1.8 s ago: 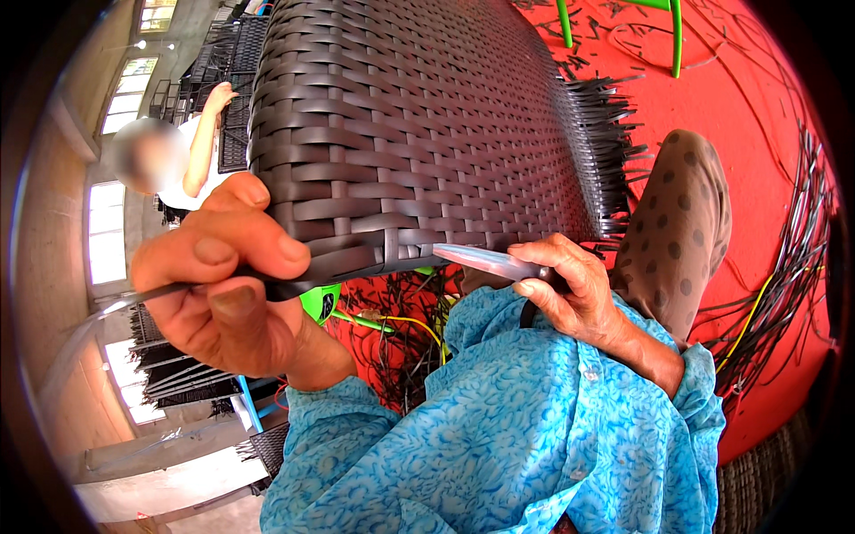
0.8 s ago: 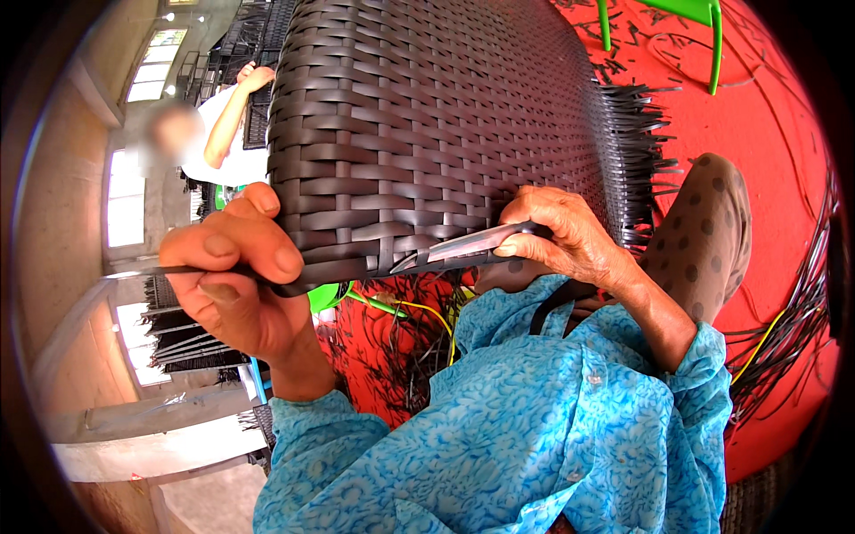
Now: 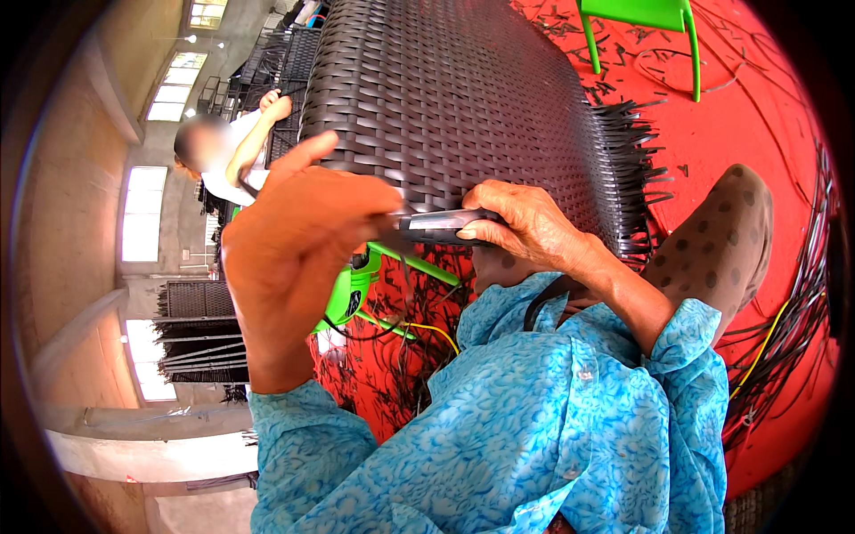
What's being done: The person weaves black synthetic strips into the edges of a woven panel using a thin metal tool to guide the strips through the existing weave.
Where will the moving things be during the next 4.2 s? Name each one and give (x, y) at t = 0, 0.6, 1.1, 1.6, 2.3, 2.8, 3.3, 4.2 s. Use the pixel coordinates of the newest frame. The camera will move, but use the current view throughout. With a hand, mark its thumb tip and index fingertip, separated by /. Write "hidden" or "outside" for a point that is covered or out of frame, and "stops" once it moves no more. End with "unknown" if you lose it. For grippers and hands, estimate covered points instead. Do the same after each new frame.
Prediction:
black woven panel: (461, 113) (481, 117) (499, 110) (502, 109) (501, 113) (504, 116) (489, 125) (480, 131)
thin metal weaving tool: (461, 219) (464, 215) (463, 217) (465, 217) (465, 217) (457, 223) (440, 225) (489, 220)
long black weaving strip: (387, 234) (256, 193) (257, 195) (253, 192) (251, 192) (253, 204) (261, 205) (479, 224)
left hand: (381, 219)/(383, 201) (369, 233)/(358, 231) (373, 233)/(359, 233) (359, 216)/(337, 221) (365, 215)/(345, 219) (378, 211)/(374, 205) (390, 217)/(397, 200) (353, 211)/(357, 185)
right hand: (465, 234)/(472, 212) (461, 222)/(469, 205) (463, 220)/(471, 201) (466, 221)/(467, 203) (470, 224)/(469, 205) (456, 227)/(455, 206) (417, 234)/(428, 219) (551, 249)/(557, 242)

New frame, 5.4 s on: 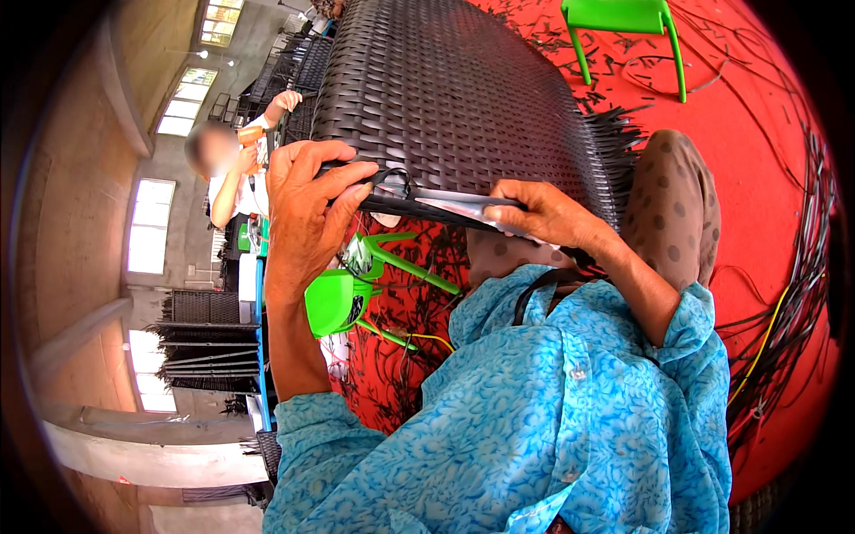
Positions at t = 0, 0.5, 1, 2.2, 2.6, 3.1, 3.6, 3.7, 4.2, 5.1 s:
black woven panel: (454, 107) (451, 111) (444, 113) (458, 111) (455, 114) (449, 115) (445, 116) (442, 122) (435, 117) (450, 101)
thin metal weaving tool: (488, 208) (582, 192) (547, 163) (451, 182) (470, 192) (524, 208) (550, 221) (597, 231) (756, 334) (539, 174)
long black weaving strip: (454, 198) (464, 210) (447, 208) (363, 287) (327, 289) (276, 245) (287, 218) (296, 205) (604, 251) (494, 206)
left hand: (362, 185)/(370, 164) (348, 190)/(359, 168) (330, 189)/(344, 157) (392, 191)/(374, 184) (381, 177)/(378, 170) (309, 148)/(319, 115) (469, 231)/(473, 186) (474, 226)/(479, 180) (498, 214)/(499, 191) (617, 305)/(628, 301)
right hand: (491, 212)/(494, 213) (596, 219)/(595, 226) (531, 201)/(502, 179) (435, 202)/(442, 207) (467, 220)/(476, 223) (524, 230)/(533, 237) (559, 241)/(568, 243) (602, 250)/(607, 249) (751, 339)/(755, 346) (523, 216)/(527, 225)

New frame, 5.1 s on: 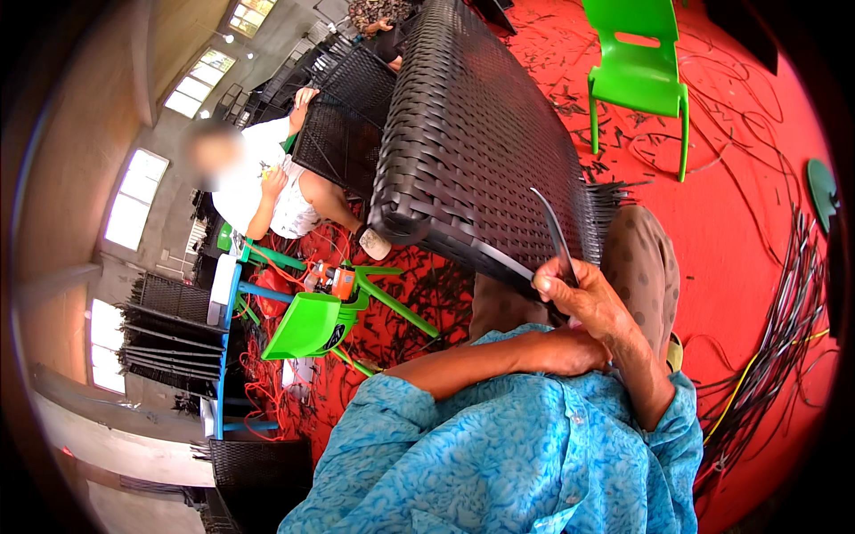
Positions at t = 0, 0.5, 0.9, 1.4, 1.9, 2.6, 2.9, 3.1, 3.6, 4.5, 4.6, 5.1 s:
black woven panel: (481, 154) (483, 153) (481, 158) (481, 165) (484, 168) (485, 163) (485, 159) (481, 162) (473, 193) (491, 171) stops
thin metal weaving tool: (560, 243) (575, 272) (573, 285) (500, 251) (499, 234) (517, 248) (517, 250) (516, 260) (521, 274) (478, 208) stops
long black weaving strip: (508, 263) (521, 275) (517, 278) (471, 257) (469, 251) (480, 256) (479, 261) (475, 273) (474, 295) (470, 277) stops
left hand: (602, 364)/(611, 361) (416, 213)/(407, 182) (413, 204)/(416, 178) (392, 194)/(386, 191) (402, 174)/(410, 184) (356, 185)/(376, 157) (403, 204)/(386, 166) (405, 215)/(378, 181) (443, 287)/(432, 254) (415, 191)/(384, 151) (413, 186)/(380, 147) (417, 176)/(384, 148)
right hand: (542, 280)/(540, 287) (560, 301)/(560, 308) (559, 298)/(562, 306) (494, 271)/(494, 268) (491, 250)/(498, 267) (509, 266)/(514, 281) (510, 268)/(515, 286) (509, 277)/(517, 295) (507, 288)/(510, 303) (458, 248)/(492, 225) (456, 245)/(490, 221) (451, 241)/(484, 209)

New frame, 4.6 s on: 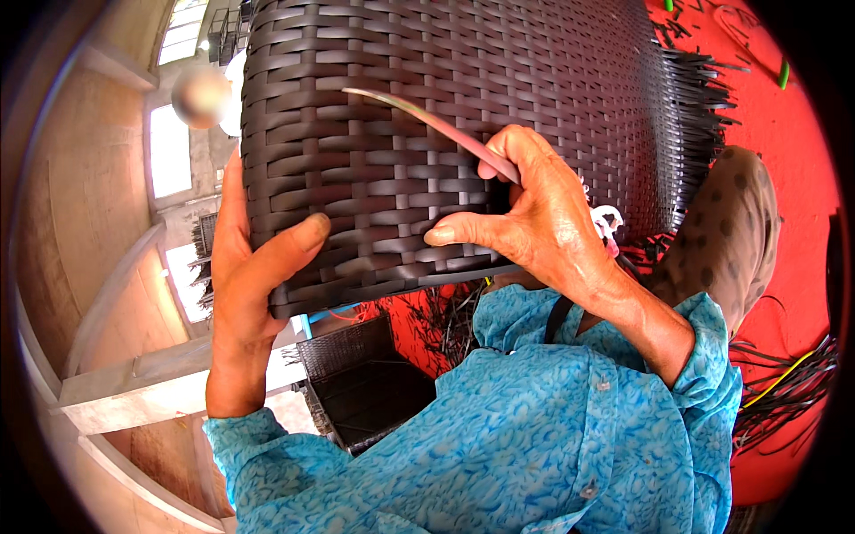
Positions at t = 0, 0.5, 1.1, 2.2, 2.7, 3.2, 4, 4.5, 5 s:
black woven panel: (468, 117) (475, 108) (486, 104) (505, 145) stops
thin metal weaving tool: (474, 148) (473, 142) (470, 142) (665, 213) hidden hidden hidden (721, 179) (741, 204)
long black weaving strip: (461, 275) (461, 275) hidden (558, 199) (381, 193) (675, 116) (369, 214) (584, 153) (630, 206)
left hand: (320, 216)/(288, 125) (331, 180)/(300, 113) (317, 168)/(305, 110) (434, 169)/(439, 188) (337, 159)/(341, 167) (184, 113)/(187, 93) (284, 47)/(220, 22) (466, 91)/(491, 58) (602, 208)/(640, 120)
right hand: (438, 228)/(497, 167) (430, 223)/(487, 146) (436, 210)/(459, 147) (647, 274)/(646, 247) (808, 268)/(812, 251) (813, 268)/(815, 262) (808, 218)/(798, 205) (659, 223)/(657, 190) (656, 207)/(645, 181)

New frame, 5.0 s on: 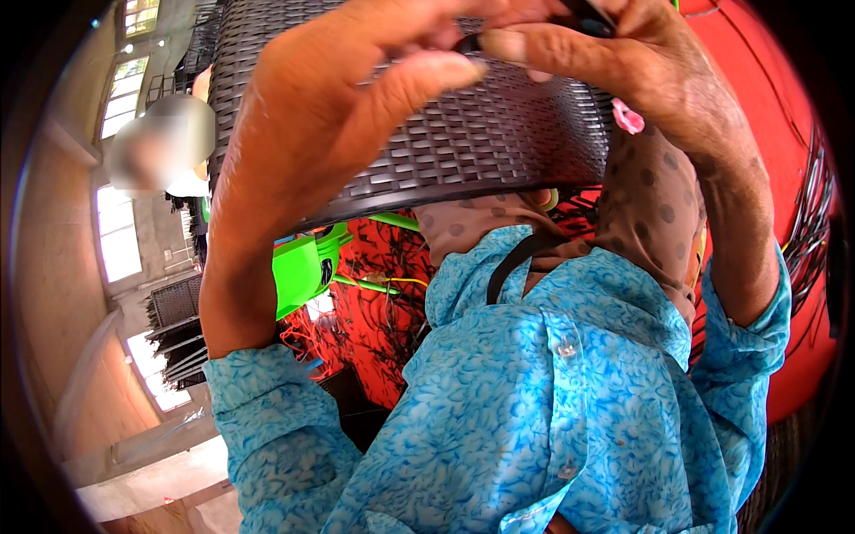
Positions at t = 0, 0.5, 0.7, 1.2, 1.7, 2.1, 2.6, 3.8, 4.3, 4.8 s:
black woven panel: (434, 120) (434, 120) (399, 96) (374, 100) (357, 97) (361, 99) (378, 86) (450, 94) (460, 67) (586, 26)
thin metal weaving tool: (588, 16) (517, 87) (481, 214) (398, 57) (478, 178) (457, 216) (595, 154) (701, 128) hidden hidden
long black weaving strip: (468, 43) (300, 72) (147, 198) (288, 103) (323, 122) (246, 141) (282, 160) (385, 164) (436, 192) (532, 119)
left hand: (458, 74)/outside (68, 121)/(75, 107) (76, 161)/(83, 146) (356, 232)/(351, 214) (310, 196)/(310, 183) (283, 213)/(274, 204) (225, 217)/(235, 218) (283, 174)/(281, 156) (364, 219)/(364, 206) (382, 111)/(383, 97)
right hand: (504, 48)/(498, 50) (526, 130)/(506, 127) (485, 229)/(479, 181) (402, 71)/(408, 61) (500, 179)/(492, 168) (492, 217)/(472, 199) (577, 133)/(578, 157) (657, 96)/(653, 93) outside (828, 228)/(821, 200)

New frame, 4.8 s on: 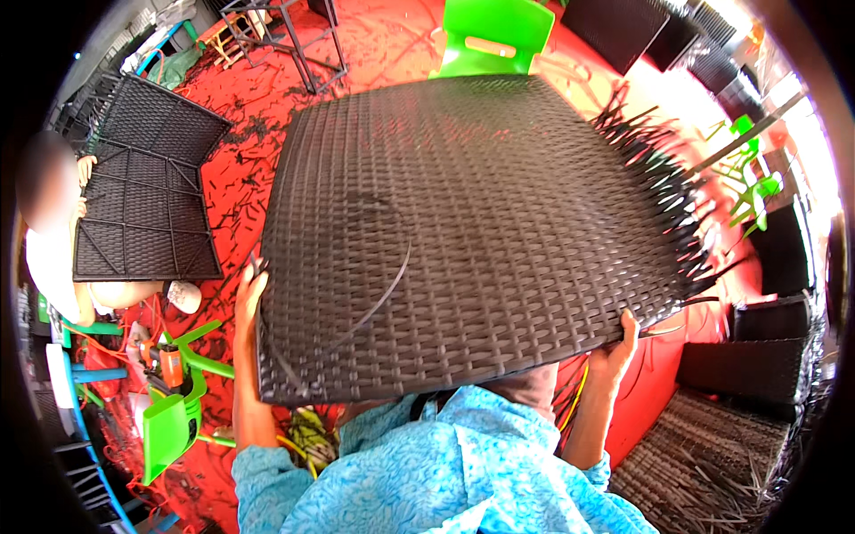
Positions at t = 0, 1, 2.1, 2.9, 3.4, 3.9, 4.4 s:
black woven panel: (461, 234) (455, 240) (422, 247) (450, 194) (471, 199) (487, 197) (499, 198)
thin metal weaving tool: (648, 334) (598, 355) (599, 356) (515, 298) (505, 296) stops
long black weaving strip: (387, 291) (315, 223) (248, 329) (337, 273) (324, 279) stops
left hand: (260, 274)/(259, 257) (324, 171)/(325, 159) (212, 278)/(209, 269) (342, 297)/(336, 290) (336, 285)/(326, 286) stops
right hand: (628, 312)/(620, 298) (606, 340)/(589, 334) (595, 359)/(587, 359) (517, 310)/(507, 312) (508, 307)/(498, 305) stops

